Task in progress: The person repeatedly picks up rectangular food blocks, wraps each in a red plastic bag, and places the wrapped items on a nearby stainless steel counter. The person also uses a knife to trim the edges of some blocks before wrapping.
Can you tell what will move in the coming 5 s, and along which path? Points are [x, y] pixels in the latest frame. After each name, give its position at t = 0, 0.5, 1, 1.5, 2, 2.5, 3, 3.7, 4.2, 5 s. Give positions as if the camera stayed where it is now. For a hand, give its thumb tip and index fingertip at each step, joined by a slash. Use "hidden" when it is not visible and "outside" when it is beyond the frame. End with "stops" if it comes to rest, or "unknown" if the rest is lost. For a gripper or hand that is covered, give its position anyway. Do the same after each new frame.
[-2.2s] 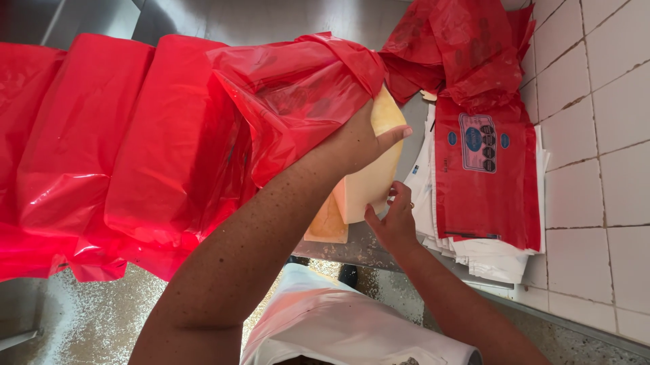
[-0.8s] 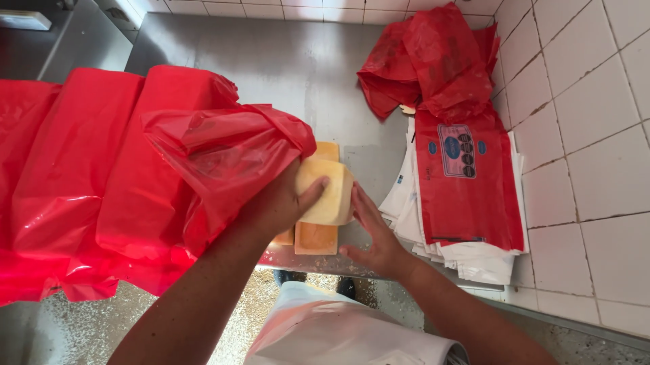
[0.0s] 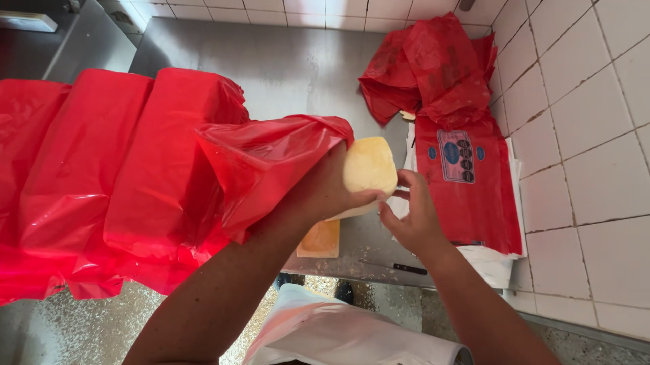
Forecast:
pale yellow cheese block: [366, 177] [360, 179] [353, 177] [352, 177] [336, 163] [334, 162] [334, 162] [335, 157] stops
red plastic bag: [269, 162] [266, 163] [260, 160] [258, 158] [254, 116] [271, 100] stops
small black-handled knife: [398, 267] [398, 267] [398, 267] [398, 267] [396, 266] [367, 222] [346, 210] [362, 210] [366, 229] [342, 221]
left hand: [382, 202]/[354, 154] [373, 198]/[345, 150] [365, 195]/[338, 148] [363, 195]/[338, 147] [353, 146]/[332, 112] [359, 148]/[344, 95] [358, 152]/[345, 96] [357, 144]/[344, 94] [355, 128]/[343, 98] [351, 114]/[340, 104]
right hand: [379, 204]/[397, 171] [379, 204]/[389, 175] [370, 204]/[386, 177] [381, 212]/[381, 182] [408, 280]/[403, 263] [383, 231]/[371, 218] [373, 219]/[349, 210] [389, 222]/[368, 212] [388, 239]/[369, 230] [365, 228]/[349, 223]

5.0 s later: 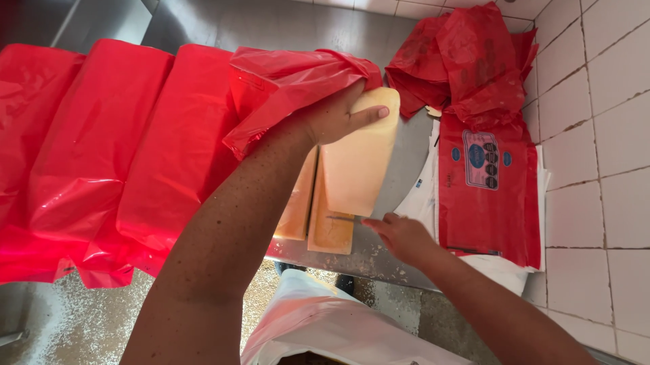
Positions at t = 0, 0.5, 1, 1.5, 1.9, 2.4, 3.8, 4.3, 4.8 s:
pale yellow cheese block: [361, 154] [362, 147] [365, 147] [365, 153] [355, 160] [405, 206] [388, 201] stops
red plastic bag: [297, 91] [301, 87] [302, 88] [300, 85] [284, 88] [371, 126] [393, 152] [393, 148] [395, 147]
small black-handled knife: [360, 220] [364, 270] [380, 240] [356, 281] [402, 264] stops
left hand: [387, 111]/[373, 99] [388, 101]/[364, 97] [386, 109]/[365, 102] [380, 129]/[361, 111] [346, 111]/[351, 103] [417, 180]/[403, 171] [347, 188]/[374, 162] [353, 192]/[377, 157] [346, 187]/[378, 158]
right hand: [382, 229]/[365, 222] [377, 271]/[361, 273] [387, 245]/[374, 236] [365, 284]/[354, 282] [404, 270]/[407, 261] [456, 182]/[448, 145] [440, 241]/[441, 174] [449, 237]/[449, 174] [448, 234]/[450, 176]

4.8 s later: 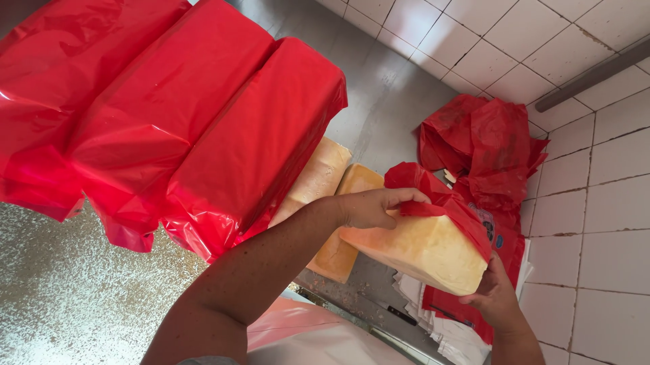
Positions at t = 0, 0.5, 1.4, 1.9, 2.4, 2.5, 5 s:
pale yellow cheese block: [420, 251] [392, 258] hidden hidden hidden hidden hidden
red plastic bag: [441, 203] [444, 212] [406, 234] [425, 214] [175, 73] outside hidden
red plastic bag with printed label: [500, 253] [500, 253] [500, 253] [500, 253] hidden hidden [491, 267]
left hand: [388, 224]/[432, 209] [396, 246]/[390, 232] [385, 270]/[398, 221] [396, 277]/[392, 221] outside outside [257, 301]/[272, 275]
right hand: [462, 298]/[471, 245] [434, 277]/[443, 281] [365, 285]/[377, 252] unknown

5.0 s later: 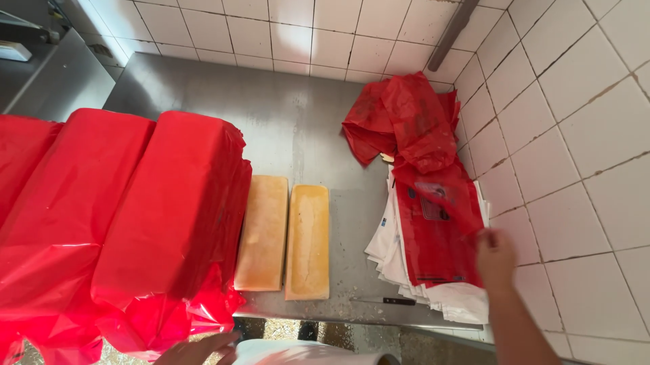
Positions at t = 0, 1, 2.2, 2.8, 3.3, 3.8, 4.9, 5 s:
small black-handled knife: [387, 300] [387, 300] [387, 300] [387, 300] [387, 300] [383, 299] [326, 212] [327, 221]
red plastic bag with printed label: [439, 221] [324, 302] [17, 236] [18, 257] [32, 256] [40, 246] [25, 243] [30, 247]
left hand: [243, 354]/[249, 323] [328, 358]/[317, 327] [176, 228]/[150, 248] [170, 234]/[144, 260] [169, 234]/[148, 258] [168, 232]/[142, 255] [160, 230]/[136, 250] [161, 231]/[135, 251]
right hand: [481, 237]/[481, 234] [322, 328]/[328, 274] [326, 232]/[323, 213] [317, 201]/[312, 198] [329, 205]/[329, 213] [388, 308]/[385, 294] [339, 217]/[320, 215] [342, 217]/[320, 220]

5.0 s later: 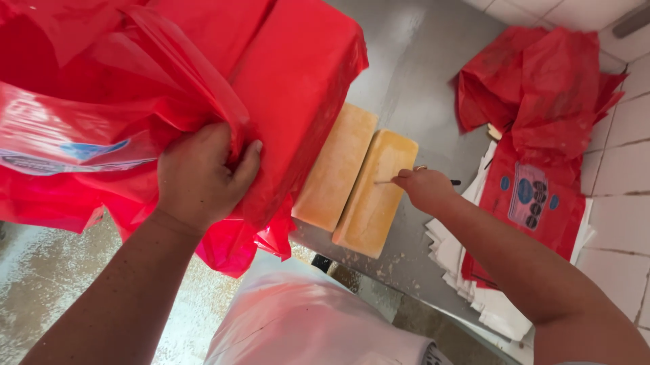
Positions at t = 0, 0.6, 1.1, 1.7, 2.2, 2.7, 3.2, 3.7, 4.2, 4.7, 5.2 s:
small black-handled knife: [404, 182] [405, 172] [402, 191] [413, 183] [406, 162] [413, 149] [406, 170] [399, 178] [390, 202] [381, 218] [398, 204]
red plastic bag with printed label: [117, 112] [102, 113] [106, 108] [105, 110] [100, 105] [99, 111] [97, 106] [101, 111] [100, 105] [106, 101] [112, 104]
right hand: [420, 184]/[394, 176] [419, 185]/[404, 172] [415, 203]/[402, 190] [417, 191]/[400, 179] [411, 177]/[399, 167] [419, 164]/[406, 152] [414, 185]/[401, 172] [409, 190]/[395, 176] [400, 210]/[385, 200] [386, 223]/[379, 219] [406, 217]/[393, 206]

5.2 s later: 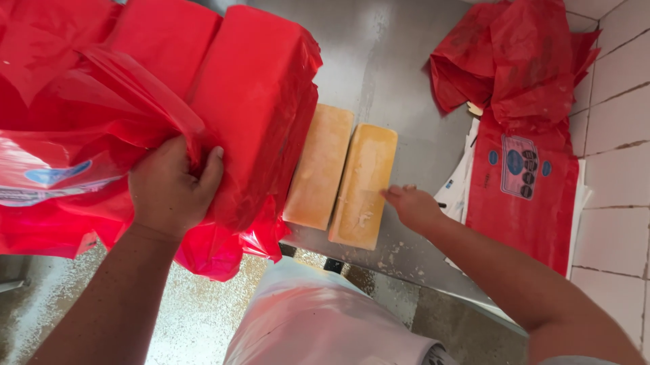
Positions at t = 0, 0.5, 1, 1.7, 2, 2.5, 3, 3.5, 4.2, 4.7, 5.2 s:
small black-handled knife: [388, 194] [378, 221] [384, 217] [387, 211] [377, 233] [393, 233] [426, 256] [430, 290] [391, 275] [352, 282] [410, 248]
red plastic bag with printed label: [81, 134] [92, 133] [99, 126] [103, 125] [98, 127] [107, 124] [132, 118] [163, 115] [175, 132] [166, 119] [129, 119]
left hand: [214, 148]/[192, 172] [214, 150]/[193, 172] [214, 146]/[188, 169] [214, 148]/[191, 167] [213, 148]/[189, 167] [213, 149]/[192, 166] [211, 148]/[185, 174] [204, 145]/[187, 169] [205, 144]/[199, 145] [205, 144]/[195, 160] [211, 153]/[189, 171]
right hand: [398, 206]/[385, 197] [393, 226]/[376, 216] [403, 228]/[377, 215] [391, 221]/[379, 211] [393, 237]/[367, 232] [394, 226]/[386, 225] [424, 261]/[421, 254] [430, 296]/[429, 288] [390, 277]/[386, 271] [363, 284]/[354, 280] [412, 246]/[413, 236]

